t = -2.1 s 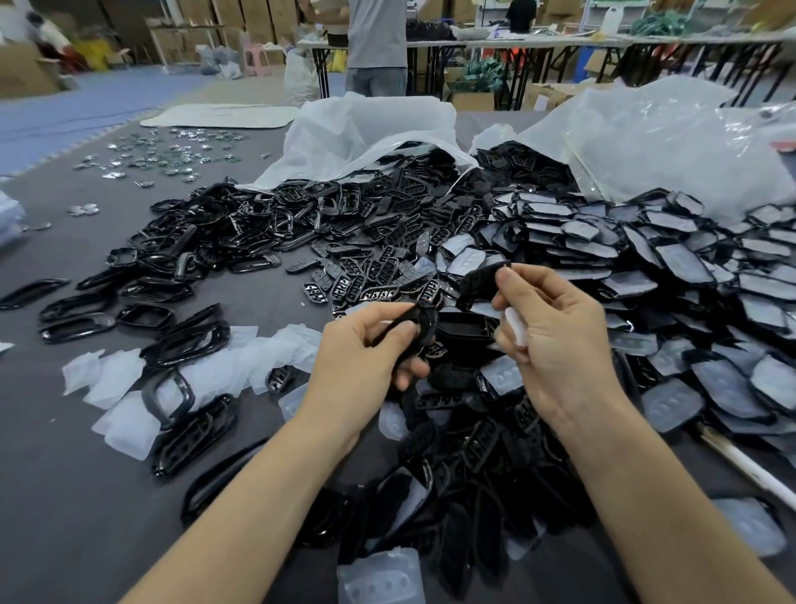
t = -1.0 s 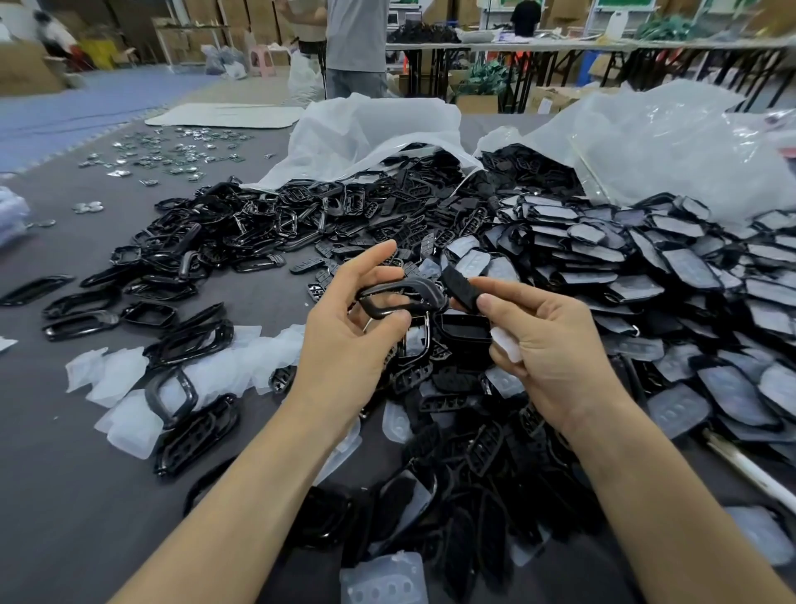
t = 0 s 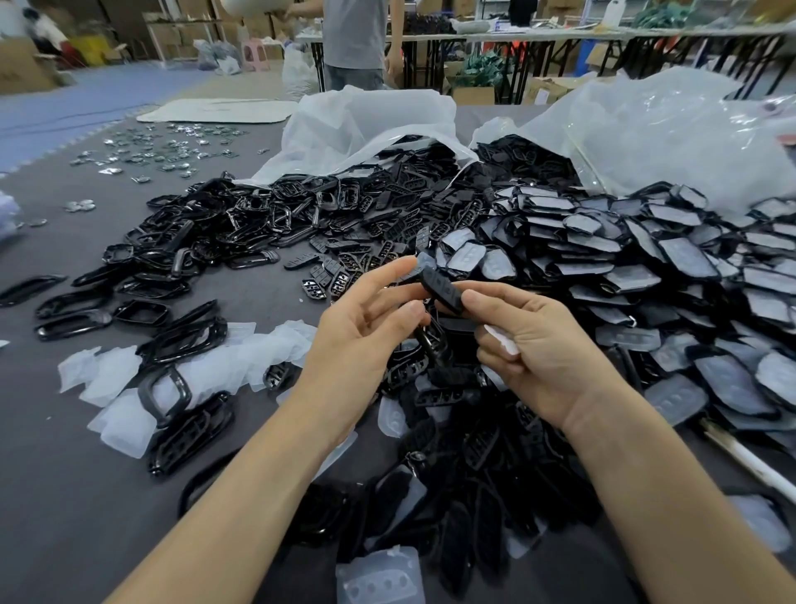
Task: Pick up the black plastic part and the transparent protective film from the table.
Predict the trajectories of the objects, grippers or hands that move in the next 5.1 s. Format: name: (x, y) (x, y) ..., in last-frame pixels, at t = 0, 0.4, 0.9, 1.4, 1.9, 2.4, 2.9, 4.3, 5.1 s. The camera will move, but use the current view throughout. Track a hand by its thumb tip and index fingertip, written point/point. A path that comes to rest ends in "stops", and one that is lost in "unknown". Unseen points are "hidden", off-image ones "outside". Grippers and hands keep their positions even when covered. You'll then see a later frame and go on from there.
glossy black plastic frame: (427, 334) (425, 338) (427, 338) (423, 341) (404, 331) (404, 329) (419, 324) (441, 300) (457, 281)
black plastic button insert: (442, 290) (443, 298) (442, 292) (451, 292) (465, 289) (463, 294) (437, 323) (441, 298) (457, 280)
translucent protective film: (501, 339) (503, 333) (502, 335) (505, 330) (515, 322) (511, 326) (466, 356) (494, 327) (520, 320)
left hand: (420, 308)/(424, 261) (433, 313)/(432, 289) (431, 315)/(424, 296) (424, 310)/(423, 293) (389, 310)/(409, 299) (393, 309)/(420, 291) (408, 330)/(431, 290) (424, 310)/(425, 285) (403, 293)/(442, 306)
right hand: (463, 302)/(446, 296) (470, 291)/(450, 292) (463, 301)/(448, 295) (465, 298)/(455, 294) (473, 290)/(470, 287) (471, 295)/(463, 289) (444, 316)/(437, 319) (454, 294)/(473, 292) (485, 280)/(491, 273)

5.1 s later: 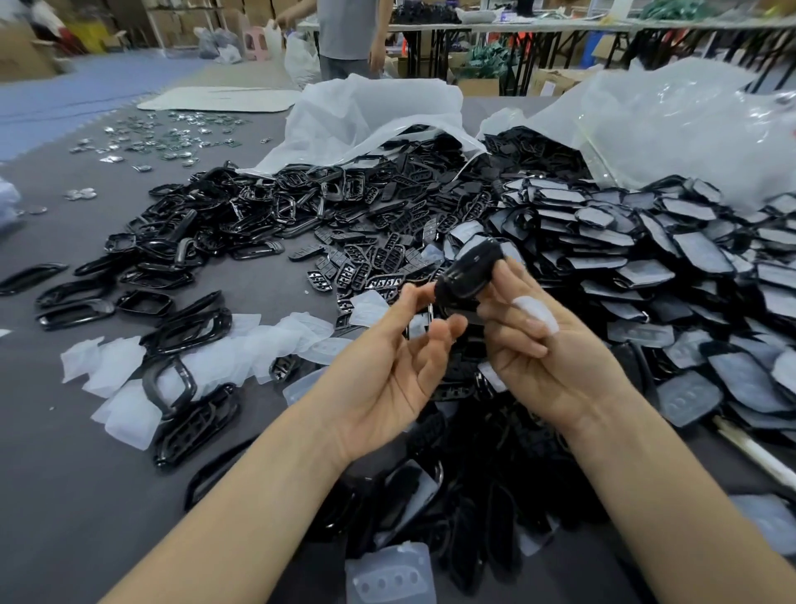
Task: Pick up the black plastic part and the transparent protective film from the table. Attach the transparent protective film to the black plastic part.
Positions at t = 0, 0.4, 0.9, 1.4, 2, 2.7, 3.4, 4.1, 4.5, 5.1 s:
glossy black plastic frame: (469, 274) (445, 323) (439, 329) (431, 319) (429, 324) (423, 324) (429, 322) (418, 311) (415, 305) (410, 302)
black plastic button insert: (469, 273) (448, 322) (440, 329) (434, 319) (431, 324) (424, 324) (430, 322) (419, 311) (417, 305) (412, 302)
translucent protective film: (535, 314) (517, 357) (500, 364) (506, 341) (478, 315) (476, 296) (481, 295) (509, 272) (495, 273) (442, 306)
left hand: (413, 285)/(452, 299) (447, 335)/(468, 334) (445, 334)/(447, 335) (428, 317)/(452, 305) (426, 324)/(447, 306) (413, 325)/(441, 302) (428, 336)/(447, 302) (419, 336)/(436, 286) (407, 304)/(432, 280) (409, 303)/(434, 279)
right hand: (499, 273)/(506, 266) (466, 319)/(452, 308) (448, 328)/(457, 332) (472, 281)/(475, 308) (472, 313)/(468, 284) (484, 285)/(486, 288) (488, 286)/(491, 282) (510, 270)/(519, 266) (504, 267)/(499, 269) (455, 295)/(452, 284)

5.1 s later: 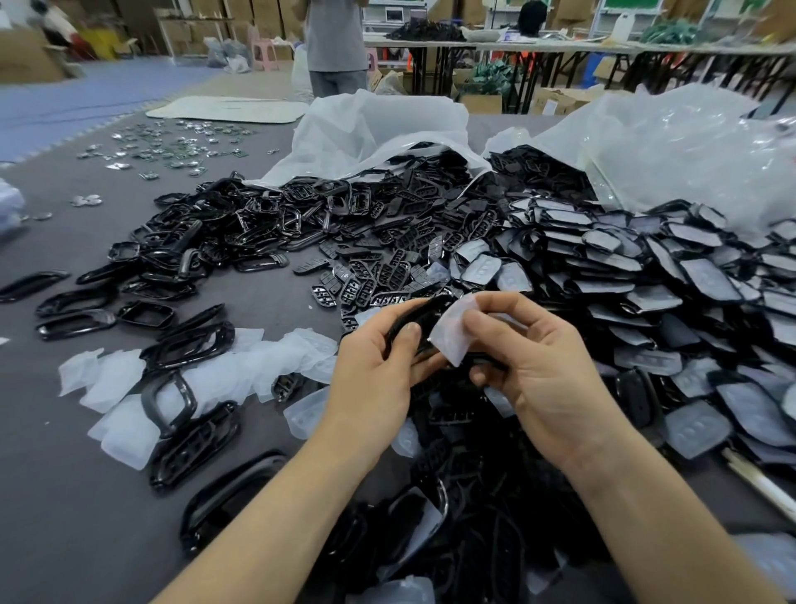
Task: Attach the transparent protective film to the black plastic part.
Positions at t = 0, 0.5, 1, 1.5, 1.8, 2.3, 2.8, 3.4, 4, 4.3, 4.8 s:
glossy black plastic frame: (419, 324) (430, 319) (435, 331) (443, 324) (452, 320) (460, 331) (458, 333) (454, 340) (449, 342) (453, 343) (465, 351)
translucent protective film: (454, 330) (448, 336) (455, 338) (458, 336) (460, 335) (461, 339) (460, 338) (458, 343) (451, 345) (455, 347) (469, 356)
left hand: (418, 324)/(445, 301) (432, 324)/(453, 294) (449, 331)/(469, 302) (450, 330)/(472, 301) (449, 332)/(476, 302) (453, 322)/(478, 308) (443, 332)/(473, 311) (454, 337)/(472, 316) (440, 328)/(467, 320) (444, 327)/(472, 319) (462, 332)/(490, 322)
right hand: (467, 320)/(464, 307) (457, 321)/(455, 324) (461, 318)/(465, 326) (463, 318)/(482, 322) (462, 319)/(475, 311) (468, 324)/(460, 326) (469, 322)/(474, 326) (466, 332)/(468, 332) (464, 327)/(462, 336) (466, 327)/(466, 339) (481, 337)/(504, 351)

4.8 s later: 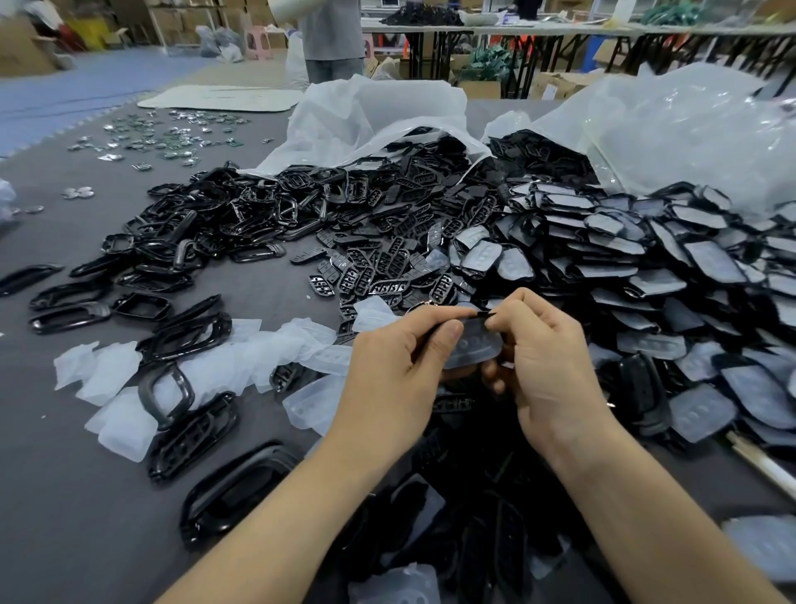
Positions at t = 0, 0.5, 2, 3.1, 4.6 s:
glossy black plastic frame: (465, 338) (462, 335) (443, 323) (454, 323) (450, 331)
translucent protective film: (469, 342) (466, 340) (446, 327) (457, 324) (450, 327)
left hand: (461, 317)/(490, 307) (453, 319)/(481, 309) (420, 303)/(447, 298) (449, 305)/(454, 277) (454, 338)/(467, 314)
right hand: (481, 323)/(504, 337) (462, 319)/(486, 330) (456, 320)/(467, 325) (472, 298)/(470, 314) (479, 298)/(460, 308)

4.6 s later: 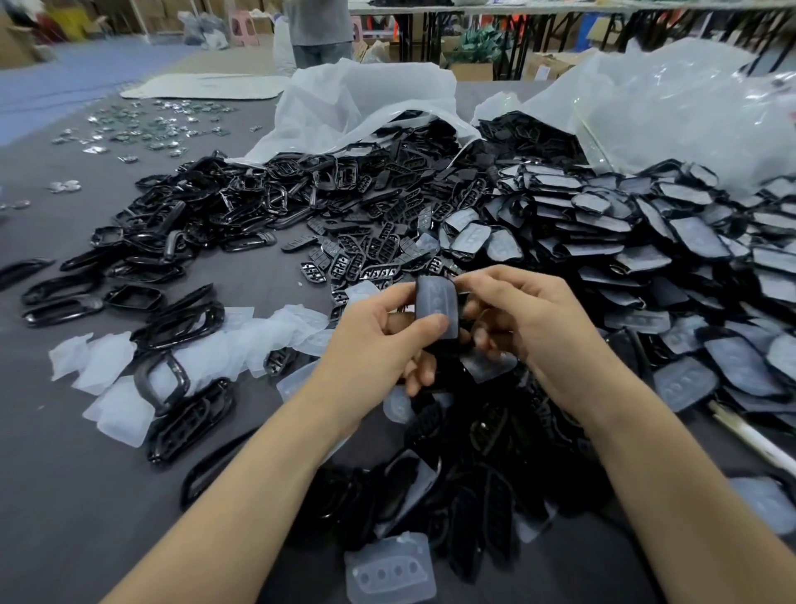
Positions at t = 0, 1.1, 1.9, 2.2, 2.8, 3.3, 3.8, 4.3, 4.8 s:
left hand: (441, 319)/(452, 294) (450, 324)/(464, 304) (443, 321)/(463, 286) (449, 322)/(470, 292) (446, 318)/(463, 286) (425, 291)/(436, 298) (418, 295)/(421, 287) (416, 297)/(413, 305) (421, 295)/(420, 309)
right hand: (464, 279)/(446, 289) (460, 292)/(475, 324) (455, 284)/(455, 300) (464, 287)/(458, 304) (453, 293)/(453, 305) (445, 294)/(442, 301) (440, 290)/(434, 298) (451, 292)/(446, 298) (449, 293)/(443, 303)

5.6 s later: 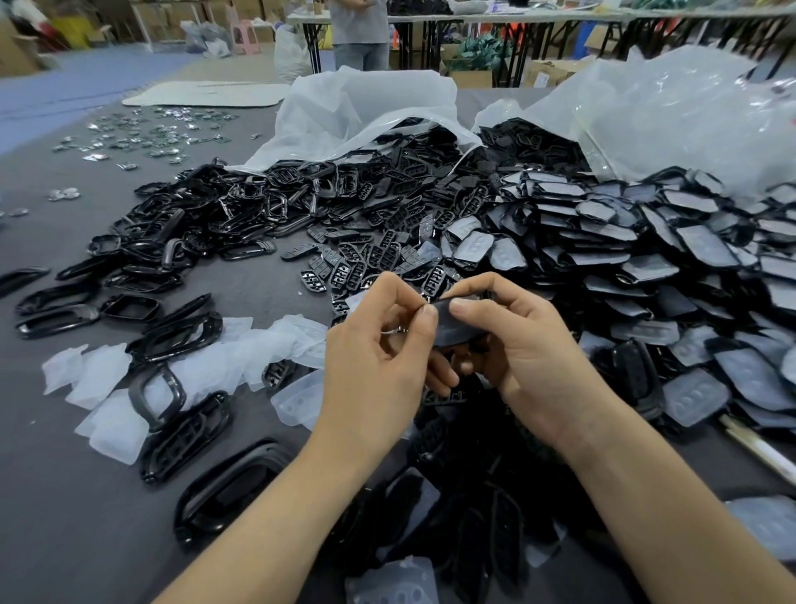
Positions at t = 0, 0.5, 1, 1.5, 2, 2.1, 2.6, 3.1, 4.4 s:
glossy black plastic frame: (453, 320) (451, 333) (441, 323) (443, 328) (427, 311) (430, 312) (451, 312) (452, 313) (462, 327)
translucent protective film: (451, 323) (451, 336) (441, 327) (445, 332) (425, 315) (427, 315) (447, 315) (449, 314) (458, 324)
left hand: (429, 303)/(425, 325) (440, 318)/(437, 328) (422, 309)/(423, 325) (440, 311)/(438, 321) (419, 295)/(417, 319) (424, 297)/(422, 316) (430, 306)/(446, 305) (445, 313)/(453, 303) (451, 319)/(453, 286)
right hand: (444, 306)/(445, 305) (443, 317)/(448, 316) (438, 311)/(440, 306) (440, 315)/(443, 313) (433, 307)/(445, 328) (436, 307)/(447, 327) (454, 291)/(449, 300) (459, 291)/(457, 308) (454, 293)/(447, 313)

